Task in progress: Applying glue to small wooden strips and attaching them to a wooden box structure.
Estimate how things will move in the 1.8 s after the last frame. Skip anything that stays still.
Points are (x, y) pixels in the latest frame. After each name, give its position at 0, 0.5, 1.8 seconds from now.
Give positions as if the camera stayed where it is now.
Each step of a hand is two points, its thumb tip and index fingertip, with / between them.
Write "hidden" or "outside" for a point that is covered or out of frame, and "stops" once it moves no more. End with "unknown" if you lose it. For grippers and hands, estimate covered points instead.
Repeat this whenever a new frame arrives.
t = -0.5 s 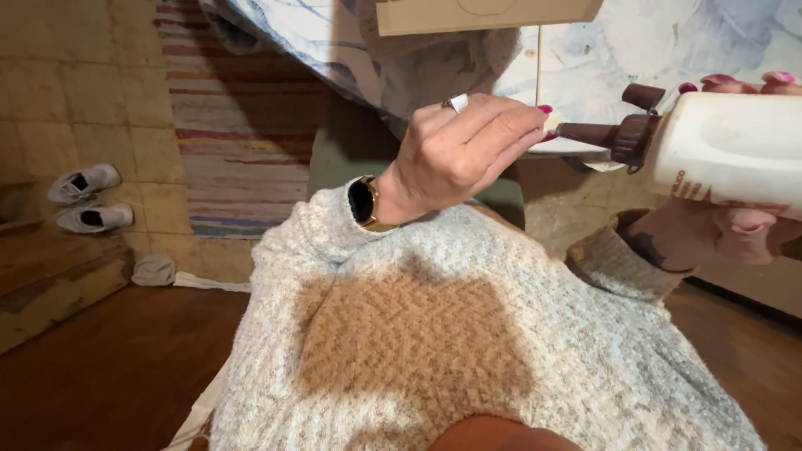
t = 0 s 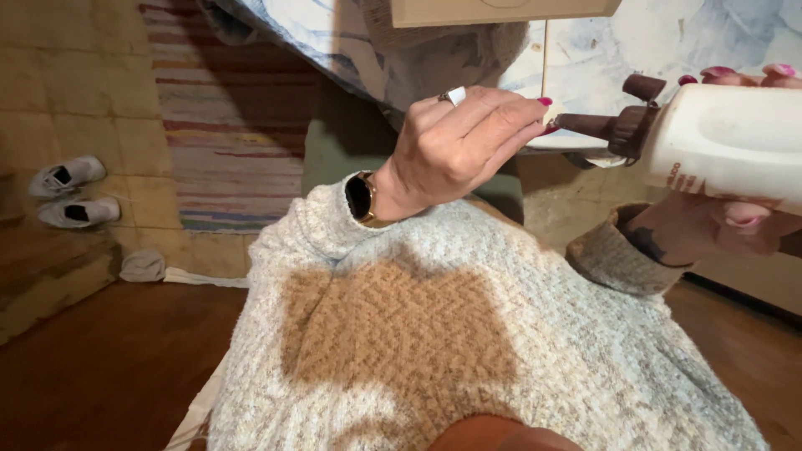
right hand: (741, 205)/(780, 84) (766, 219)/(775, 109) (775, 203)/(794, 99)

